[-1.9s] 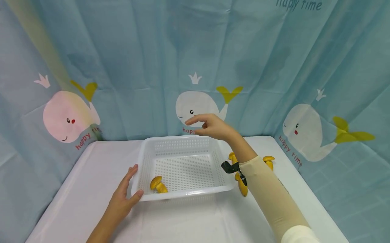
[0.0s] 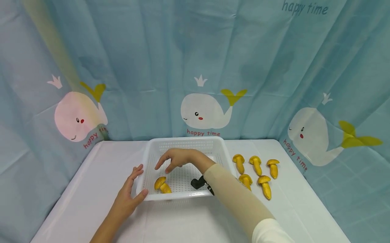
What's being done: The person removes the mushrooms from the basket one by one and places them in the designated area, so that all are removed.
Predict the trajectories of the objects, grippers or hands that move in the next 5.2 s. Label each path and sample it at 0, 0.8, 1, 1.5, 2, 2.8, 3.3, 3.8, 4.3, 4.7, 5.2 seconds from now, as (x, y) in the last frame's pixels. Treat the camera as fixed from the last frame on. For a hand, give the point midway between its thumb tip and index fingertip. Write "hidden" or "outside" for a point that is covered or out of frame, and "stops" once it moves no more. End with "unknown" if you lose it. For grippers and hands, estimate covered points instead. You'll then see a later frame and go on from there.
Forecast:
yellow mushroom: (163, 186) (163, 186) (163, 186) (162, 182) (163, 174) (171, 165) (181, 163) (195, 164) (215, 160) (229, 160) (249, 161)
right hand: (156, 173) (154, 185) (154, 185) (154, 179) (156, 170) (164, 160) (175, 158) (190, 158) (212, 153) (227, 154) (249, 155)

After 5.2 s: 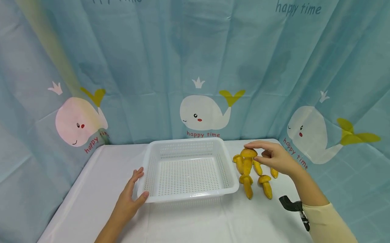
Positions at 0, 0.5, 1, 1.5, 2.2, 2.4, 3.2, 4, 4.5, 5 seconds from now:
yellow mushroom: (248, 160) (268, 165) (280, 170) (285, 177) (282, 184) (282, 185) stops
right hand: (248, 154) (268, 158) (280, 164) (283, 171) (280, 178) (280, 180) (278, 182) (279, 181) (278, 177) (281, 170)

